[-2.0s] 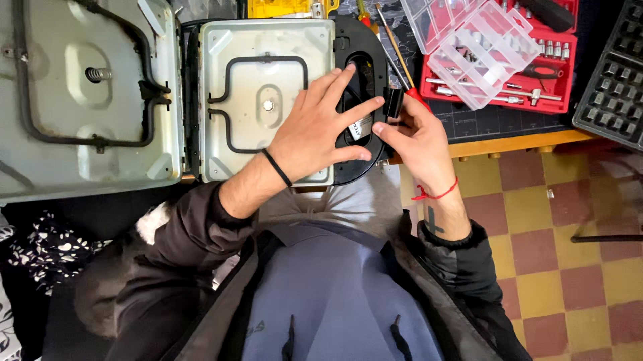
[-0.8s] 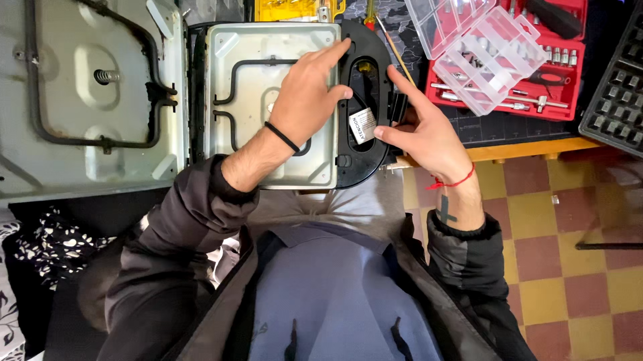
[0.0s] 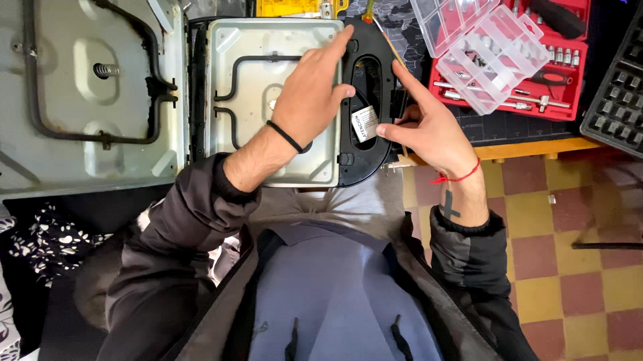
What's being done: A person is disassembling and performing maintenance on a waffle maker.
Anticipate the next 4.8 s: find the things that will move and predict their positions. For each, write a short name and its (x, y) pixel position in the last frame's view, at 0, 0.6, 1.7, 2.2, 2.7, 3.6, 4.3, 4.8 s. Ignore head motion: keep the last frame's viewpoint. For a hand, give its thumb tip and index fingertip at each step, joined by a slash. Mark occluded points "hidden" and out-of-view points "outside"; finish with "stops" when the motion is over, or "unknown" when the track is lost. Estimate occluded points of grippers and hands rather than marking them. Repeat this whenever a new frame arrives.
left hand: (349, 92)/(349, 28) (344, 151)/(359, 149) (367, 179)/(378, 72) (389, 165)/(375, 137) (386, 158)/(371, 140) (394, 164)/(385, 116) (390, 157)/(386, 113) (387, 155)/(391, 105)
right hand: (380, 128)/(393, 63) (382, 130)/(396, 64) (389, 124)/(399, 87) (407, 104)/(402, 86) (407, 96)/(400, 84) (414, 93)/(403, 89) (408, 95)/(401, 90) (408, 95)/(400, 91)

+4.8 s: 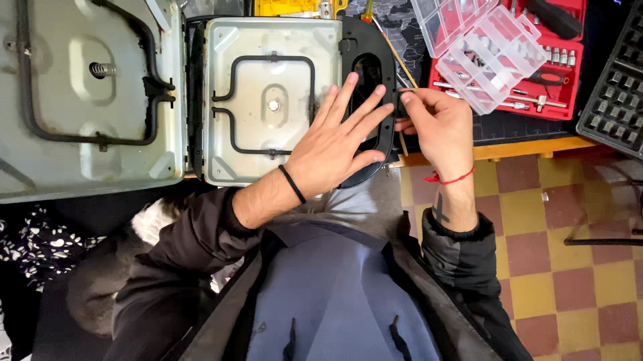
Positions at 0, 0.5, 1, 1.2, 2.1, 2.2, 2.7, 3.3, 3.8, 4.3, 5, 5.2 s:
left hand: (388, 155)/(391, 106) (383, 162)/(388, 101) (381, 162)/(390, 101) (383, 163)/(390, 102) (379, 166)/(388, 100) (379, 166)/(388, 100) (380, 166)/(386, 96) (388, 170)/(362, 149) (384, 163)/(365, 151) (381, 160)/(360, 152) (378, 162)/(364, 139) (378, 162)/(363, 137)
right hand: (407, 96)/(399, 92) (410, 96)/(399, 92) (408, 98)/(402, 86) (411, 99)/(403, 87) (406, 99)/(395, 107) (407, 100)/(406, 117) (406, 99)/(411, 111) (409, 97)/(418, 113) (406, 102)/(411, 83) (429, 115)/(409, 106) (406, 104)/(402, 97) (403, 103)/(400, 99)

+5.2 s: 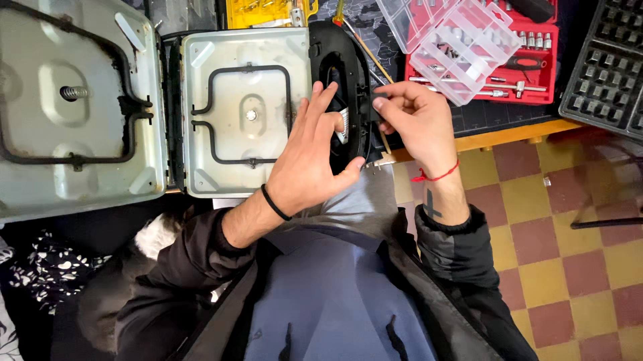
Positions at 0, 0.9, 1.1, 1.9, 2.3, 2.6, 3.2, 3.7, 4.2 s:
left hand: (357, 161)/(339, 138) (370, 161)/(361, 116) (362, 158)/(360, 115) (360, 161)/(359, 117) (352, 165)/(364, 96) (355, 165)/(357, 96) stops
right hand: (378, 101)/(375, 97) (378, 102)/(374, 97) (377, 103)/(372, 97) (370, 107)/(374, 95) (366, 108)/(370, 94) (374, 105)/(383, 108) (383, 100)/(383, 98) (367, 123)/(374, 89) (365, 124)/(371, 89)

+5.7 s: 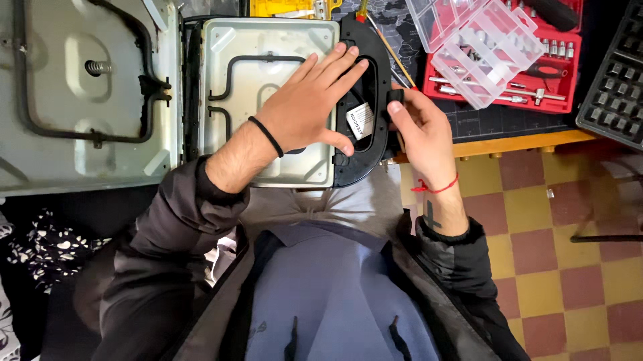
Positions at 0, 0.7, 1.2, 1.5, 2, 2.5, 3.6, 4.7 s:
left hand: (351, 157)/(364, 62) (348, 154)/(379, 81) (348, 156)/(379, 81) (348, 157)/(379, 81) (348, 159)/(379, 80) (349, 158)/(379, 81) (349, 157)/(378, 80) (381, 167)/(366, 143)
right hand: (395, 105)/(390, 89) (397, 107)/(403, 114) (404, 101)/(402, 100) (403, 102)/(400, 94) (402, 100)/(400, 79) (399, 103)/(395, 83) (403, 102)/(393, 88) (399, 105)/(397, 88)

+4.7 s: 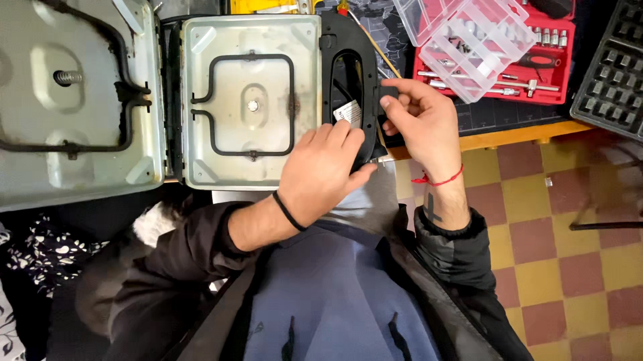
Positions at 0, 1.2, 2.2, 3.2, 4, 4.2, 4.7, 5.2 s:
left hand: (370, 166)/(354, 143) (352, 157)/(338, 149) (342, 159)/(331, 154) (356, 160)/(343, 151) (364, 163)/(370, 100) stops
right hand: (387, 101)/(385, 84) (393, 97)/(387, 82) (392, 99)/(386, 84) (385, 101)/(384, 85) (384, 101)/(379, 90) (383, 101)/(378, 88) (386, 99)/(384, 99) (389, 99)/(378, 95)

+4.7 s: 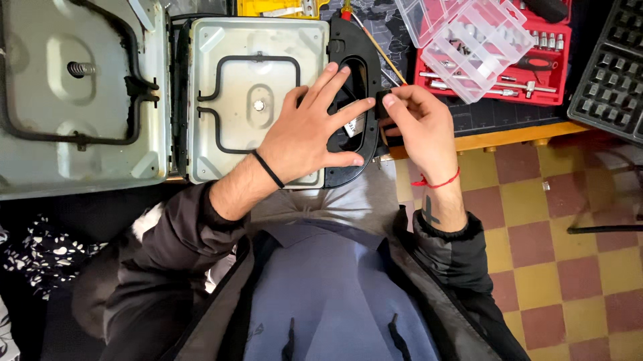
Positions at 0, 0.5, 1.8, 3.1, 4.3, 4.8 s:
left hand: (363, 162)/(371, 100) (363, 162)/(370, 100) (373, 174)/(350, 131) (370, 148)/(353, 135) (364, 144)/(345, 146) (364, 146)/(344, 147)
right hand: (389, 99)/(387, 99) (393, 98)/(381, 95) (385, 101)/(407, 121) (388, 99)/(398, 118) (375, 102)/(392, 118) (382, 102)/(396, 121)

